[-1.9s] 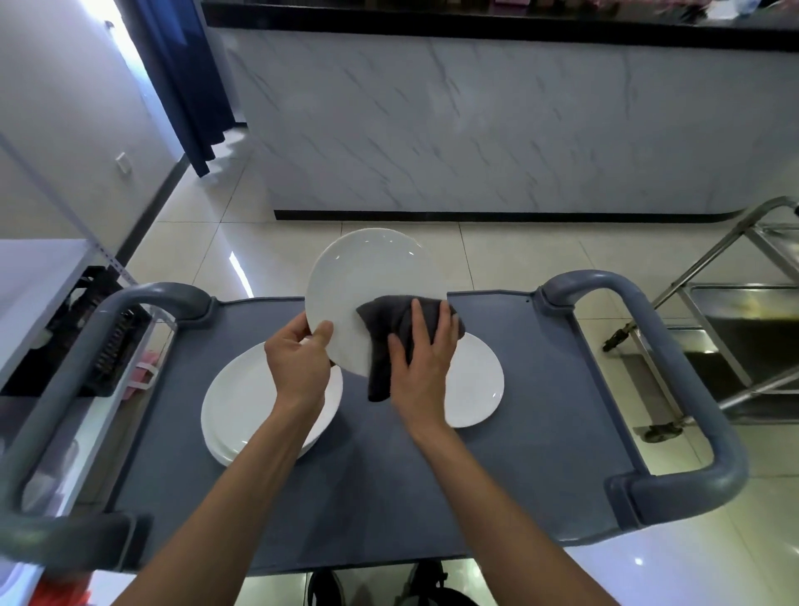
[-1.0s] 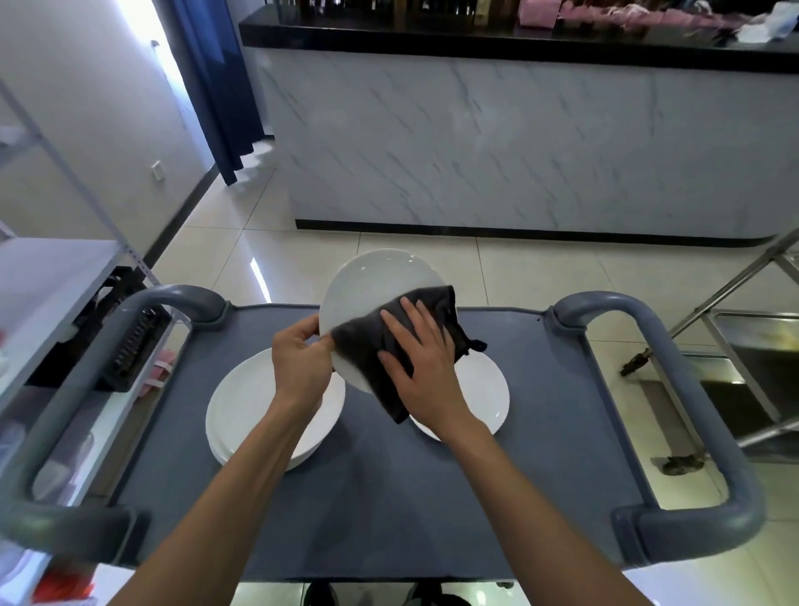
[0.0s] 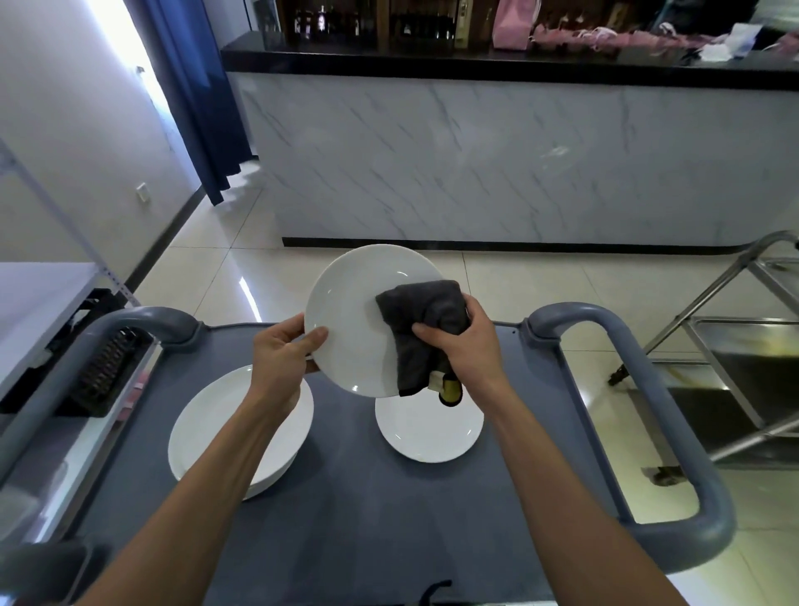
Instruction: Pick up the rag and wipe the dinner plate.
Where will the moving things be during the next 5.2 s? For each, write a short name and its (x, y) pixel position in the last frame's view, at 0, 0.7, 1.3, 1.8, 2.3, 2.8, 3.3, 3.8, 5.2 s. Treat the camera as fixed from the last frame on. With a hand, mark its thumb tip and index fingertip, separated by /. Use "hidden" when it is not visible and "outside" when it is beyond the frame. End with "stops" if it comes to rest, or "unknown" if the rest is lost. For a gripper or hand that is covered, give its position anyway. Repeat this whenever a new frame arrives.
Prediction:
dark gray rag: (419, 325) (431, 342) (425, 370) (436, 381) (434, 383) (400, 362) (417, 366) (382, 336) (410, 380)
white dinner plate: (378, 320) (385, 334) (375, 360) (374, 365) (359, 350) (382, 355) (390, 366) (389, 377) (378, 343)
left hand: (323, 330)/(325, 313) (319, 332)/(345, 355) (331, 369)/(348, 382) (324, 372)/(338, 368) (312, 356)/(319, 344) (339, 358)/(344, 344) (352, 366)/(355, 346) (356, 368)/(361, 348) (335, 356)/(337, 338)
right hand: (415, 329)/(441, 299) (433, 343)/(452, 310) (442, 380)/(434, 343) (459, 393)/(434, 352) (448, 389)/(439, 340) (407, 361)/(428, 321) (435, 366)/(439, 342) (398, 341)/(389, 300) (426, 386)/(422, 344)

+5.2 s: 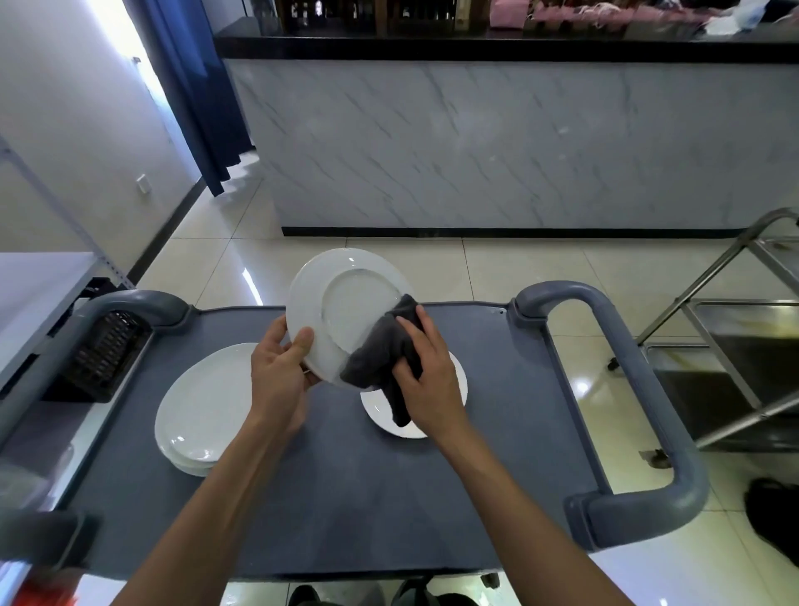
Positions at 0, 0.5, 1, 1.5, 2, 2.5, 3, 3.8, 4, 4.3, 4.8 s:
dark gray rag: (385, 354) (381, 302) (355, 320) (391, 307) (369, 347) (365, 348) (377, 301) (430, 347) (452, 355) (487, 373) (508, 389)
white dinner plate: (352, 317) (370, 340) (367, 363) (364, 329) (341, 301) (344, 307) (368, 343) (388, 343) (405, 339) (427, 347) (417, 358)
left hand: (308, 330)/(311, 313) (330, 341)/(335, 320) (335, 352)/(343, 330) (320, 334)/(325, 314) (302, 319)/(298, 301) (300, 324)/(303, 305) (332, 340)/(339, 320) (355, 343)/(364, 341) (371, 343)/(378, 343) (387, 364)/(405, 353) (388, 381)/(410, 378)
right hand: (400, 360)/(397, 319) (397, 302)/(390, 269) (371, 324)/(359, 287) (408, 311)/(402, 290) (380, 352)/(395, 317) (377, 355)/(389, 315) (393, 301)/(388, 267) (451, 350)/(446, 318) (471, 358)/(468, 326) (507, 375)/(511, 342) (528, 391)/(535, 360)

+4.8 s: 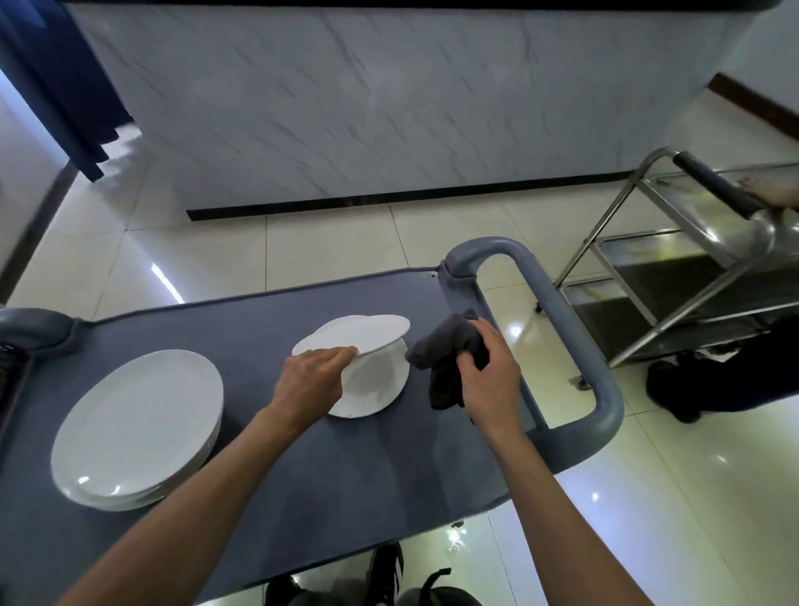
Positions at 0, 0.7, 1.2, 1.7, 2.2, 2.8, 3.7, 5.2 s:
dark gray rag: (446, 352) (429, 366) (418, 379) (398, 377) (356, 354) (214, 373) (162, 412) (204, 377)
white dinner plate: (352, 337) (351, 363) (352, 365) (351, 381) stops
white dinner plate: (139, 422) (139, 422) (139, 422) (139, 422) (139, 422) (139, 422) (137, 424) (181, 362)
left hand: (325, 367)/(348, 358) (336, 412)/(352, 405) (346, 421)/(354, 412) (334, 435)/(349, 415) (297, 418)/(301, 389) (118, 409)/(108, 384) (99, 433)/(70, 433) (134, 368)/(138, 348)
right hand: (464, 351)/(468, 320) (446, 367)/(446, 335) (435, 377)/(433, 347) (413, 376)/(411, 347) (372, 351)/(368, 325) (231, 365)/(220, 336) (182, 403)/(168, 374) (219, 380)/(217, 341)

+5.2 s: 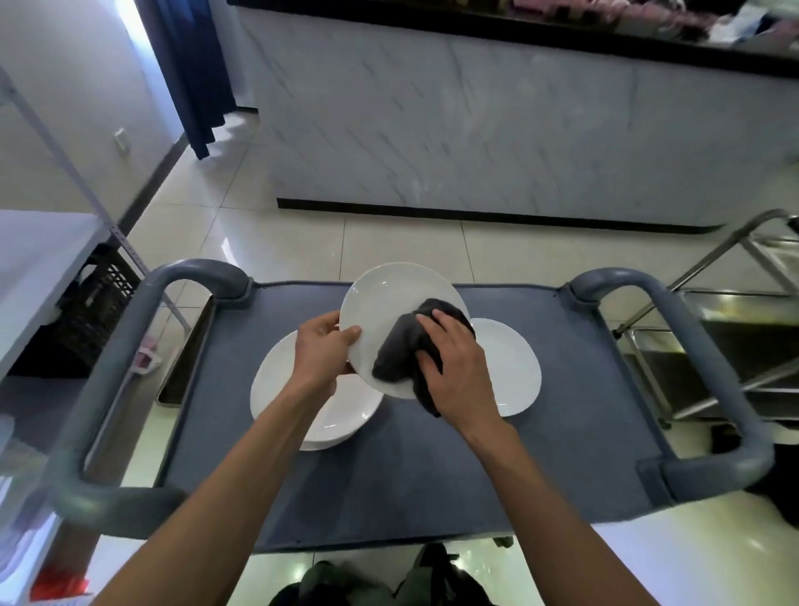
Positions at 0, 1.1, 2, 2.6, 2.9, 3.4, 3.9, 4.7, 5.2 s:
dark gray rag: (409, 346) (464, 286) (488, 337) (506, 277) (504, 294) (497, 335) (502, 292) (503, 342) (516, 284)
white dinner plate: (403, 330) (492, 324) (495, 293) (545, 328) (538, 328) (527, 317) (519, 319) (509, 305) (530, 321)
left hand: (356, 328)/(362, 311) (441, 320)/(453, 305) (443, 307)/(452, 293) (490, 325)/(509, 308) (486, 329)/(497, 311) (475, 322)/(487, 310) (466, 328)/(475, 310) (457, 319)/(466, 303) (472, 326)/(487, 308)
right hand: (424, 351)/(423, 317) (484, 287)/(473, 261) (499, 354)/(477, 329) (521, 277)/(506, 251) (516, 306)/(488, 287) (508, 349)/(481, 323) (518, 301)/(499, 275) (518, 357)/(499, 327) (535, 287)/(531, 253)

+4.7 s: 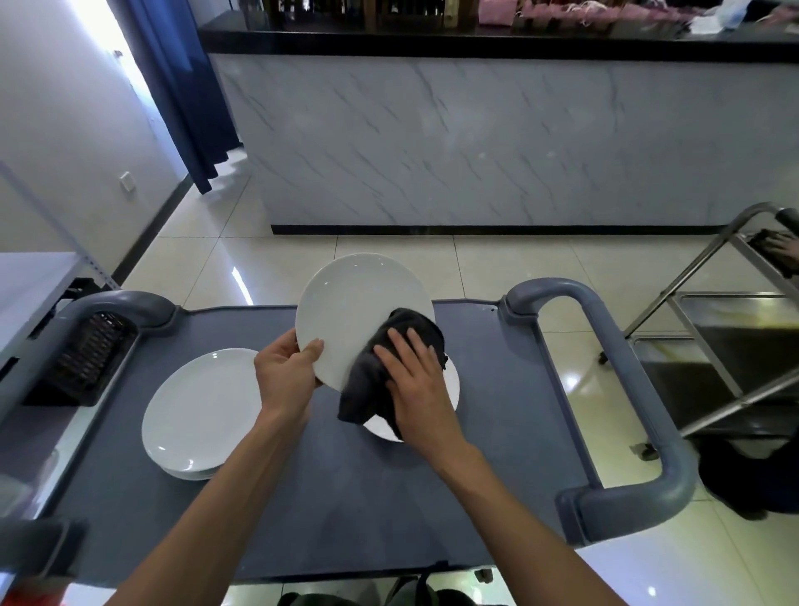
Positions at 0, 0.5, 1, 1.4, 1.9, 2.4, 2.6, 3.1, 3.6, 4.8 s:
dark gray rag: (382, 364) (397, 302) (392, 312) (402, 339) (400, 343) (407, 346) (414, 344) (414, 346) (421, 339) (368, 360)
white dinner plate: (365, 325) (385, 341) (373, 345) (360, 324) (358, 322) (363, 327) (372, 326) (367, 345) (357, 348) (360, 327)
left hand: (320, 342)/(323, 324) (332, 348)/(342, 329) (322, 352)/(329, 330) (311, 339)/(315, 320) (308, 339)/(310, 320) (305, 338)/(312, 326) (286, 332)/(323, 342) (317, 346)/(341, 378) (310, 349)/(324, 342) (324, 325)/(323, 312)
right hand: (396, 379)/(380, 348) (416, 304)/(411, 268) (409, 310)/(410, 278) (412, 336)/(434, 299) (415, 330)/(427, 310) (427, 329)/(429, 320) (438, 328)/(441, 313) (441, 349)/(434, 321) (445, 349)/(420, 317) (368, 366)/(374, 324)

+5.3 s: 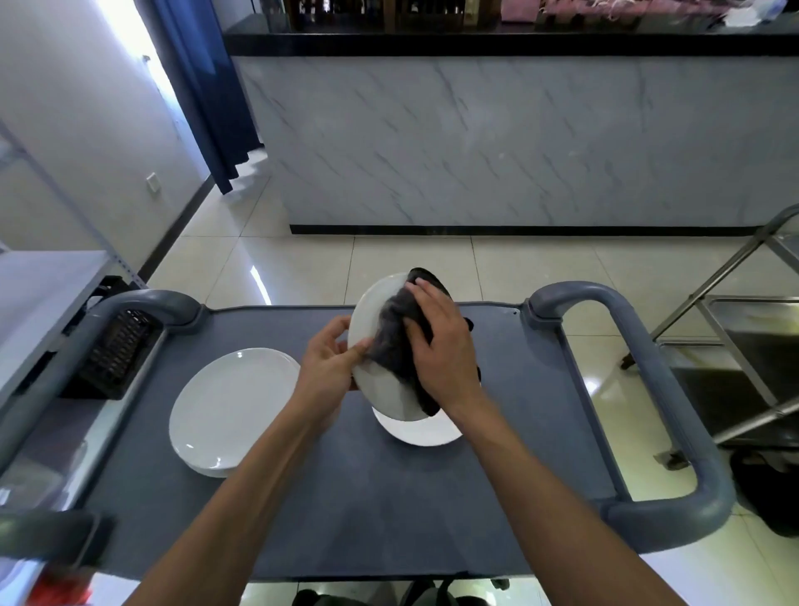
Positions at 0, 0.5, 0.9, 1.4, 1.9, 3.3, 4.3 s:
dark gray rag: (404, 335) (416, 319) (383, 315) (406, 301) (399, 343) (411, 312) (391, 348)
white dinner plate: (397, 346) (394, 344) (391, 355) (379, 335) (356, 315) (402, 353) (393, 323)
left hand: (371, 339)/(373, 325) (365, 338)/(366, 322) (369, 339)/(376, 318) (342, 336)/(343, 318) (314, 330)/(311, 314) (365, 334)/(371, 318) (355, 321)/(356, 310)
right hand: (411, 316)/(409, 285) (431, 291)/(436, 272) (385, 296)/(394, 269) (414, 270)/(414, 264) (412, 319)/(428, 296) (411, 287)/(416, 266) (388, 353)/(389, 317)

